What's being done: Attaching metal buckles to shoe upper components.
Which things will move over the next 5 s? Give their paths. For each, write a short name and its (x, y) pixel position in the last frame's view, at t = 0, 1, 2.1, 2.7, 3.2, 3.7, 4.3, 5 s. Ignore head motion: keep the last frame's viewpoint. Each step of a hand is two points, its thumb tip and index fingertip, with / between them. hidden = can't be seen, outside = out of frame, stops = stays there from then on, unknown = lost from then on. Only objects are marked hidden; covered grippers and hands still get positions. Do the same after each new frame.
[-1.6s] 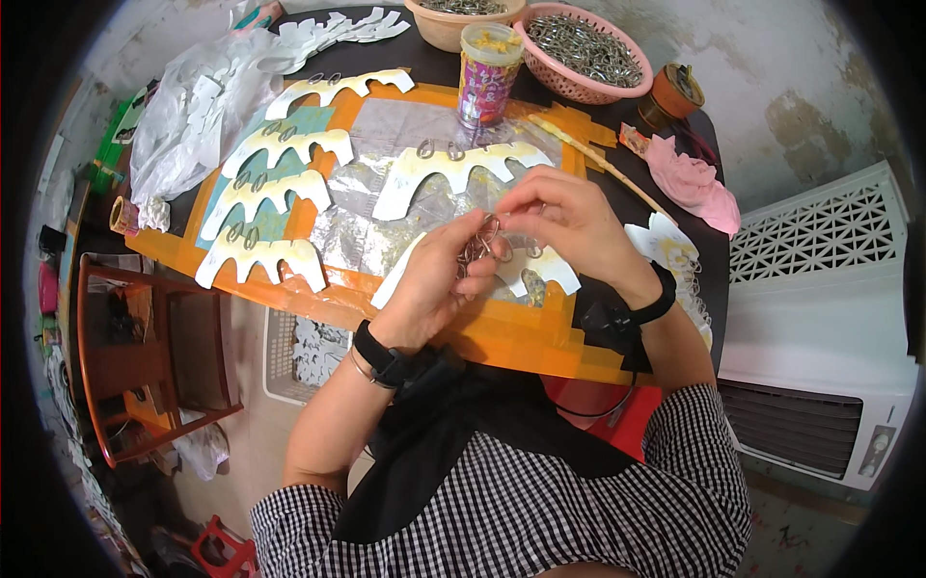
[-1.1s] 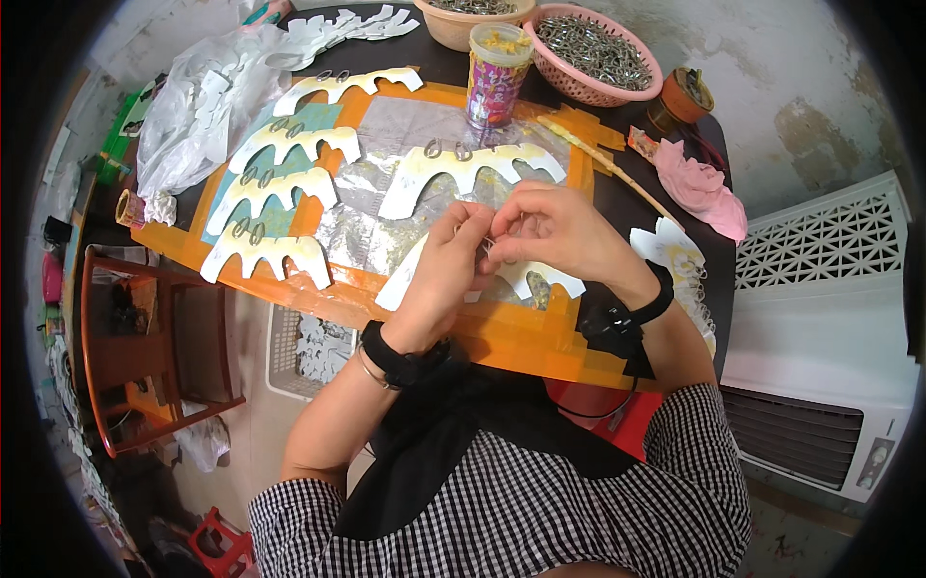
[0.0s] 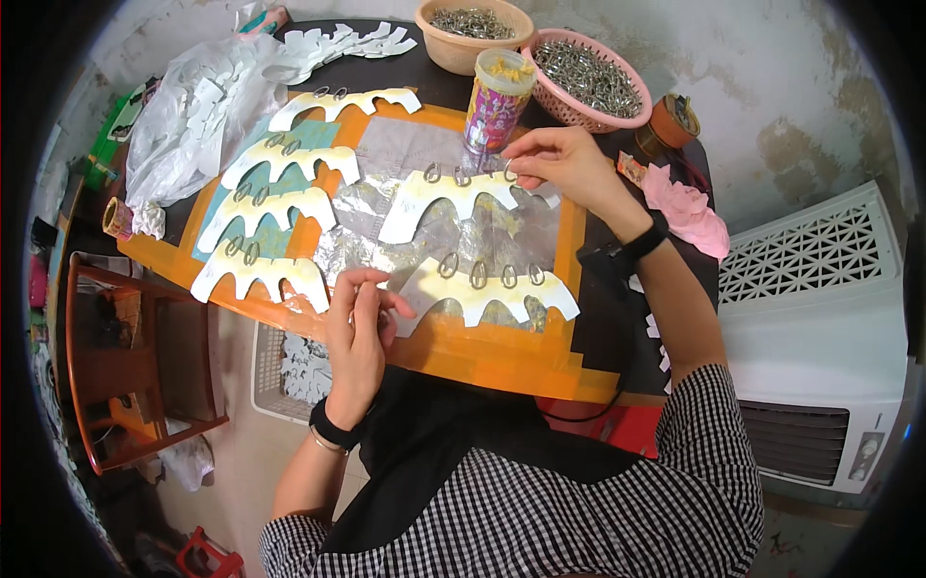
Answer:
oval metal buckle: (511, 171) (491, 177) (480, 174) stops
oval metal buckle: hidden hidden (459, 291) (525, 164) (515, 171) stops
left hand: (371, 286)/(388, 281) (365, 297)/(378, 289) (451, 290)/(458, 314) (370, 290)/(381, 305) (375, 292)/(381, 307) (370, 291)/(380, 304) (368, 292)/(378, 302) (369, 291)/(380, 284)
right hand: (511, 164)/(505, 158) (489, 172)/(491, 166) (469, 301)/(457, 282) (533, 162)/(535, 161) (521, 174)/(523, 166) (521, 171)/(518, 163) (524, 177)/(515, 161) (519, 175)/(510, 168)

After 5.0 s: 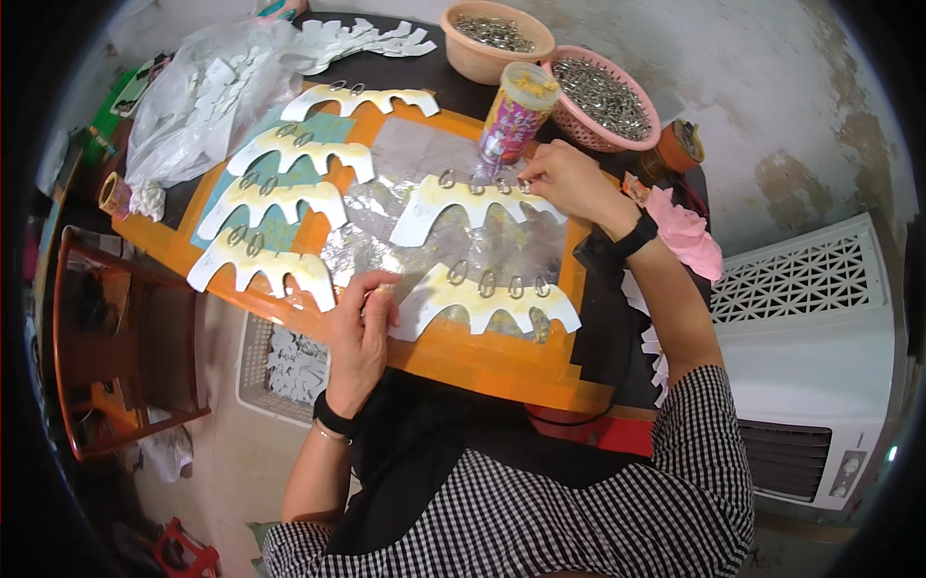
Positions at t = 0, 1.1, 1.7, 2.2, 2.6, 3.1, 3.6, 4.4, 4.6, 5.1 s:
bunch of metal buckles: hidden hidden hidden hidden hidden (282, 313) (281, 285) hidden hidden hidden
oval metal buckle: hidden (311, 251) (295, 246) (296, 247) (292, 247) (281, 251) stops
oval metal buckle: hidden hidden hidden hidden hidden hidden (296, 268) (316, 246) stops
left hand: (382, 292)/(393, 286) (298, 318)/(297, 292) (277, 312)/(283, 284) (276, 298)/(283, 271) (283, 281)/(272, 245) (315, 308)/(311, 255) (289, 288)/(313, 280) (295, 300)/(300, 285) (296, 308)/(303, 282) (305, 315)/(312, 293)
right hand: (533, 188)/(525, 180) (311, 241)/(317, 238) (293, 235)/(303, 228) (297, 235)/(307, 230) (291, 235)/(298, 228) (295, 305)/(299, 298) (304, 274)/(313, 266) (312, 239)/(312, 241) (314, 236)/(313, 235) (314, 244)/(316, 240)

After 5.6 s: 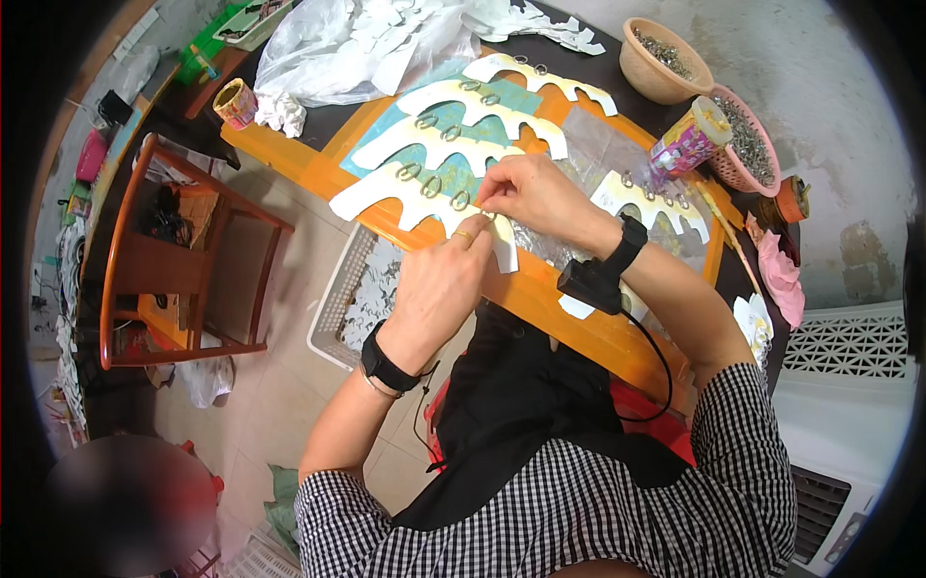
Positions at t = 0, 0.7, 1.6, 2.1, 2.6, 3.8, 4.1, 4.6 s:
oval metal buckle: hidden hidden hidden (489, 204) (489, 182) (476, 143) stops
left hand: (470, 260)/(475, 240) (482, 237)/(471, 167) (506, 247)/(469, 161) (479, 197)/(509, 213) (484, 180)/(498, 206) (476, 185)/(470, 185) (477, 184)/(472, 182) (473, 158)/(468, 152)
right hand: (489, 203)/(488, 200) (478, 228)/(469, 219) (479, 244)/(482, 235) (504, 204)/(516, 195) (495, 166)/(498, 168) (479, 136)/(483, 134) stops

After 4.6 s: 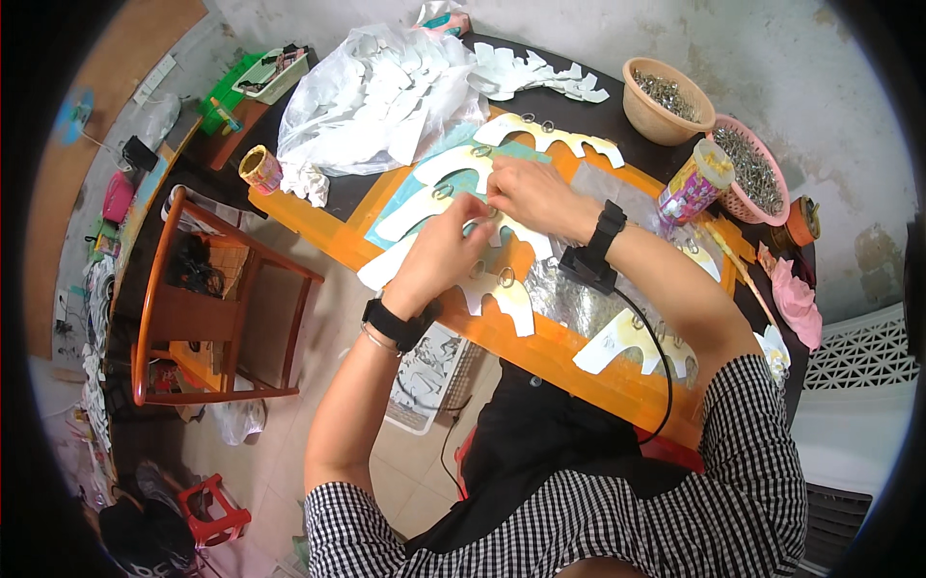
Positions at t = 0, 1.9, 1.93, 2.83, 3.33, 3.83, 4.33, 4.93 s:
left hand: (487, 226)/(483, 218) (500, 259)/(516, 243) (506, 264)/(523, 246) (508, 283)/(524, 258) (515, 269)/(527, 228) (521, 258)/(480, 173) (529, 239)/(528, 221) (534, 232)/(532, 220)
right hand: (496, 198)/(501, 194) (524, 204)/(520, 200) (524, 200)/(520, 196) (519, 211)/(519, 206) (518, 207)/(512, 204) (502, 233)/(502, 224) (519, 169)/(518, 163) (520, 181)/(519, 175)

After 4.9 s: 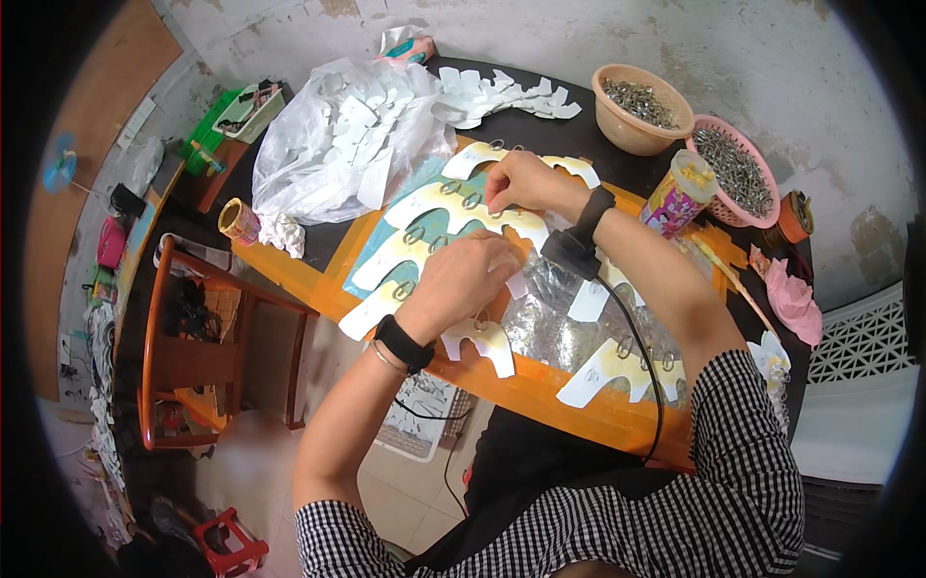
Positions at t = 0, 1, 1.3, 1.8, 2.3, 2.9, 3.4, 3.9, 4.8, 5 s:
bunch of metal buckles: hidden hidden hidden hidden (442, 230) (466, 231) hidden hidden hidden hidden
oval metal buckle: hidden hidden hidden hidden hidden hidden (490, 217) (508, 199) (518, 214) (518, 214)
left hand: (509, 268)/(507, 254) (503, 241)/(490, 228) (495, 234)/(489, 223) (481, 202)/(486, 216) (439, 166)/(470, 197) (437, 162)/(460, 184) (485, 200)/(505, 220) (505, 211)/(513, 226) (523, 256)/(518, 253) (525, 256)/(515, 255)
right hand: (495, 211)/(493, 205) (502, 204)/(489, 198) (501, 205)/(491, 197) (500, 204)/(493, 197) (503, 203)/(493, 204) (480, 230)/(484, 228) (502, 215)/(501, 213) (516, 189)/(515, 192) (520, 209)/(527, 210) (521, 209)/(527, 210)

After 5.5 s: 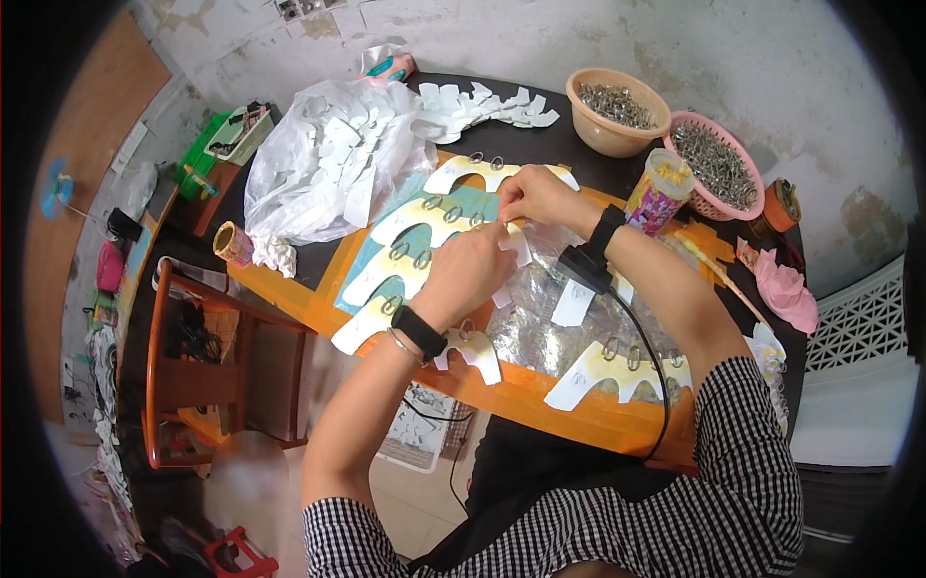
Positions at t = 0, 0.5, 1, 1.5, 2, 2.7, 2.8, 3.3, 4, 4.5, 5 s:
oval metal buckle: hidden hidden hidden (499, 171) (520, 157) (522, 157) (520, 157) (503, 156) stops
left hand: (509, 255)/(497, 237) (433, 169)/(494, 205) (456, 196)/(489, 219) (498, 173)/(508, 192) (538, 221)/(532, 192) (507, 190)/(497, 184) (502, 180)/(488, 177) (426, 106)/(461, 151) (410, 117)/(480, 174) (506, 195)/(511, 192) (549, 214)/(549, 187)
right hand: (505, 219)/(506, 216) (474, 241)/(476, 240) (480, 217)/(482, 207) (496, 161)/(498, 166) (518, 161)/(520, 159) (516, 165)/(522, 161) (515, 165)/(521, 161) (490, 145)/(498, 147) (443, 198)/(450, 204) (511, 137)/(518, 139) (524, 140)/(528, 131)

